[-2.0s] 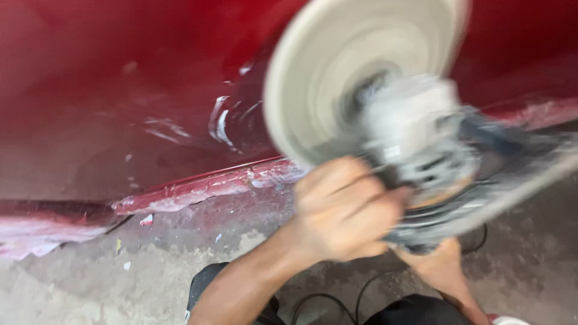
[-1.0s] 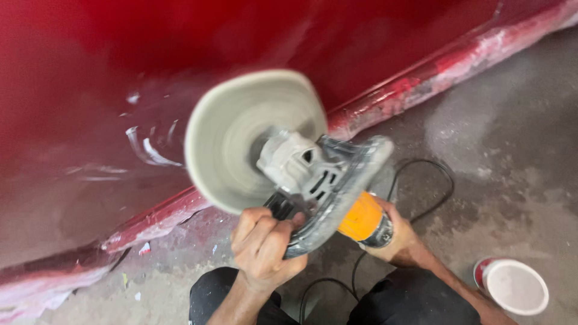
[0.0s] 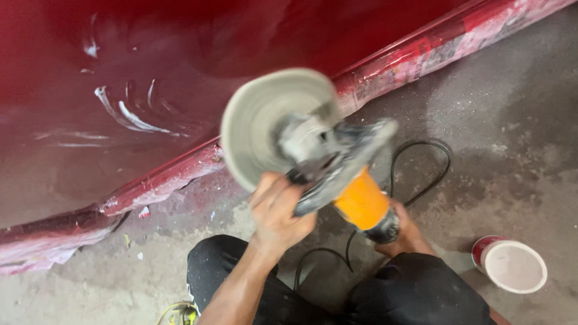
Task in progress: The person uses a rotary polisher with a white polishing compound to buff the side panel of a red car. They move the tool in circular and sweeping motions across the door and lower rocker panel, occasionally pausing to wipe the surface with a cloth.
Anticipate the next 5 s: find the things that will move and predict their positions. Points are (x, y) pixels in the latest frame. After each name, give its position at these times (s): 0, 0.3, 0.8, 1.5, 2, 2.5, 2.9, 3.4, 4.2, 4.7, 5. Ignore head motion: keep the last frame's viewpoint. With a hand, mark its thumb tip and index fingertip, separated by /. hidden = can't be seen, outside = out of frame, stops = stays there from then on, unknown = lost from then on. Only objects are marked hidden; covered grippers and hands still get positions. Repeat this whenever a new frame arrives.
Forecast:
orange and grey rotary polisher with wool pad: (325, 161) (304, 171) (455, 108) (363, 151) (320, 188) (260, 216) (273, 214) (279, 215) (276, 207) (292, 200) (279, 204)
left hand: (310, 195)/(305, 189) (289, 198)/(283, 201) (461, 140)/(450, 124) (358, 185)/(361, 171) (320, 227)/(314, 218) (270, 243)/(262, 234) (274, 236)/(270, 232) (286, 241)/(281, 228) (303, 238)/(293, 231) (309, 231)/(304, 222) (303, 234)/(294, 228)
right hand: (369, 229)/(384, 195) (354, 235)/(363, 199) (416, 219)/(443, 181) (372, 248)/(387, 198) (462, 236)/(485, 224) (526, 209)/(541, 216) outside outside (280, 100)/(254, 63) (257, 40)/outside (211, 120)/(168, 78)

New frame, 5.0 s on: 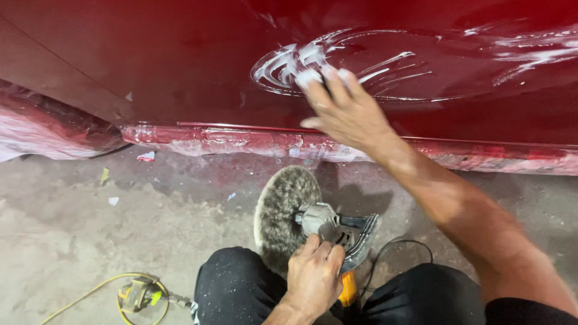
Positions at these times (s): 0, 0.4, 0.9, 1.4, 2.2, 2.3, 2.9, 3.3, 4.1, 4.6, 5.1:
orange and grey rotary polisher with wool pad: (325, 233) (311, 227) (315, 232) (341, 215) (393, 183) (402, 176) (282, 138) (293, 111) outside outside (480, 102)
left hand: (336, 271)/(336, 262) (331, 267)/(329, 259) (319, 261)/(324, 248) unknown
right hand: (302, 129)/(302, 77) (378, 154)/(397, 114) (440, 149)/(462, 117) (357, 163)/(372, 129) (393, 142)/(390, 146) (405, 143)/(404, 143) (349, 250)/(360, 184) (377, 251)/(400, 172) (452, 252)/(501, 213) (493, 252)/(544, 217) (445, 251)/(477, 187)

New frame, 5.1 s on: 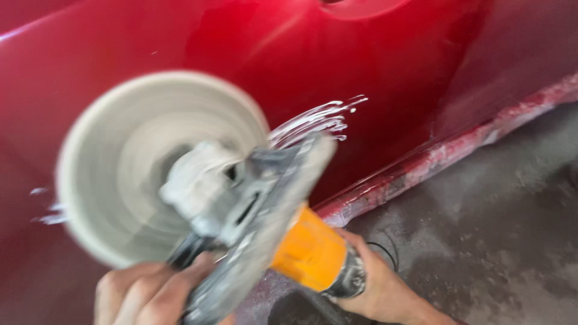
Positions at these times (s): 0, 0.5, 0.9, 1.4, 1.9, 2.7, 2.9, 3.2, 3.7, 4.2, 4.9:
orange and grey rotary polisher with wool pad: (239, 208) (322, 142) (394, 100) (520, 32) (302, 147) (469, 109) (516, 75) (461, 122) (561, 46) (456, 151) (459, 131)
left hand: (231, 282)/(201, 256) (281, 178)/(275, 173) (381, 101)/(378, 103) outside (275, 181)/(269, 175) (482, 114)/(481, 99) (575, 76)/(560, 38) (535, 127)/(482, 119) (575, 39)/(567, 23) (488, 162)/(477, 152) (497, 158)/(492, 136)
right hand: (333, 300)/(334, 232) (375, 269)/(388, 202) (410, 246)/(429, 184) (491, 200)/(503, 166) (381, 266)/(389, 195) (449, 251)/(465, 211) (473, 231)/(489, 195) (452, 258)/(467, 216) (534, 212)/(563, 170) (443, 271)/(458, 235) (424, 257)/(439, 221)

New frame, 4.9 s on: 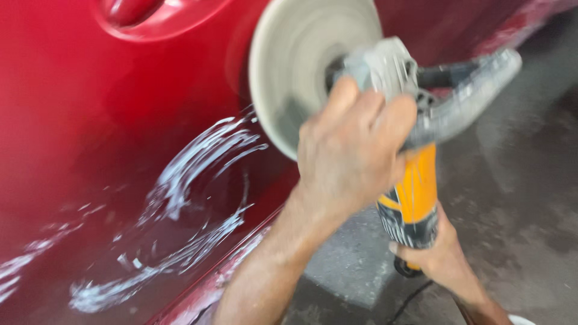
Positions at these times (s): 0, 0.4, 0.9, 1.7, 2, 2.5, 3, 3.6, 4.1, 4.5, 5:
orange and grey rotary polisher with wool pad: (393, 104) (268, 254) (314, 215) (371, 169) (382, 177) (304, 270) (367, 201) (350, 235) (380, 222) (409, 191) (399, 207)
left hand: (412, 147)/(393, 127) (264, 303)/(243, 296) (306, 280)/(283, 258) (374, 203)/(370, 201) (391, 190)/(393, 185) (295, 305)/(291, 286) (379, 226)/(362, 217) (350, 263)/(344, 247) (403, 228)/(401, 217) (432, 182)/(435, 179) (429, 191)/(426, 190)
right hand: (394, 244)/(408, 200) (347, 310)/(340, 249) (351, 295)/(364, 250) (366, 277)/(381, 235) (383, 282)/(396, 244) outside/(349, 292) (387, 309)/(396, 262) outside/(387, 277) (369, 315)/(371, 278) (391, 277)/(387, 255) (387, 296)/(377, 281)

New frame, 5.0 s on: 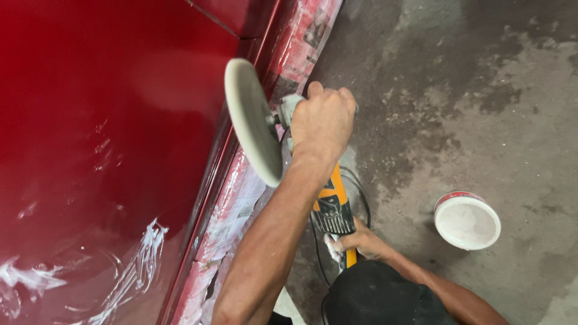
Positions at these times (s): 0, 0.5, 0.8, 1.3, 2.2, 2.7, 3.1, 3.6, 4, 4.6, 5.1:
orange and grey rotary polisher with wool pad: (309, 140) (310, 130) (288, 189) (319, 111) (302, 163) (348, 62) (306, 151) (256, 221) (217, 272) (185, 320) outside
left hand: (338, 105)/(337, 103) (344, 94)/(344, 98) (307, 161)/(306, 161) (354, 78)/(353, 80) (273, 188)/(267, 192) (304, 96)/(291, 93) (267, 196)/(256, 202) (226, 278)/(220, 290) (201, 319)/outside outside outside
right hand: (319, 242)/(311, 227) (320, 237)/(313, 219) (317, 276)/(309, 253) (318, 218)/(314, 195) (405, 239)/(395, 182) (462, 158)/(474, 100) (435, 211)/(419, 153) (381, 232)/(349, 180) (311, 258)/(281, 219) (249, 289)/(220, 266) (232, 302)/(204, 284)

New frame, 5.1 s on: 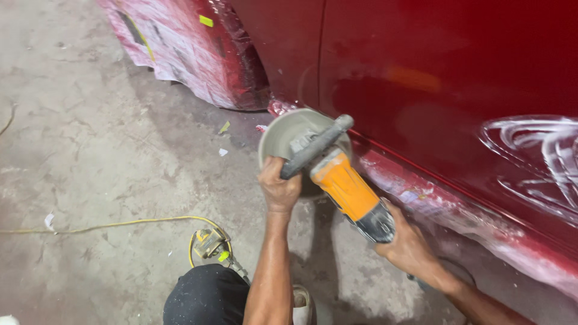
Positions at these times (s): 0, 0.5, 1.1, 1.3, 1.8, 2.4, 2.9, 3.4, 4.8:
orange and grey rotary polisher with wool pad: (321, 158) (324, 167) (350, 151) (347, 118) (480, 99) outside outside hidden hidden
left hand: (292, 167)/(286, 169) (296, 181)/(288, 182) (320, 182)/(308, 190) (309, 152)/(293, 160) (453, 133)/(436, 123) unknown
right hand: (378, 244)/(386, 197) (388, 256)/(394, 208) (427, 260)/(454, 200) (436, 241)/(467, 173) (465, 261)/(550, 205) (568, 265)/outside (471, 151)/outside (510, 164)/outside outside

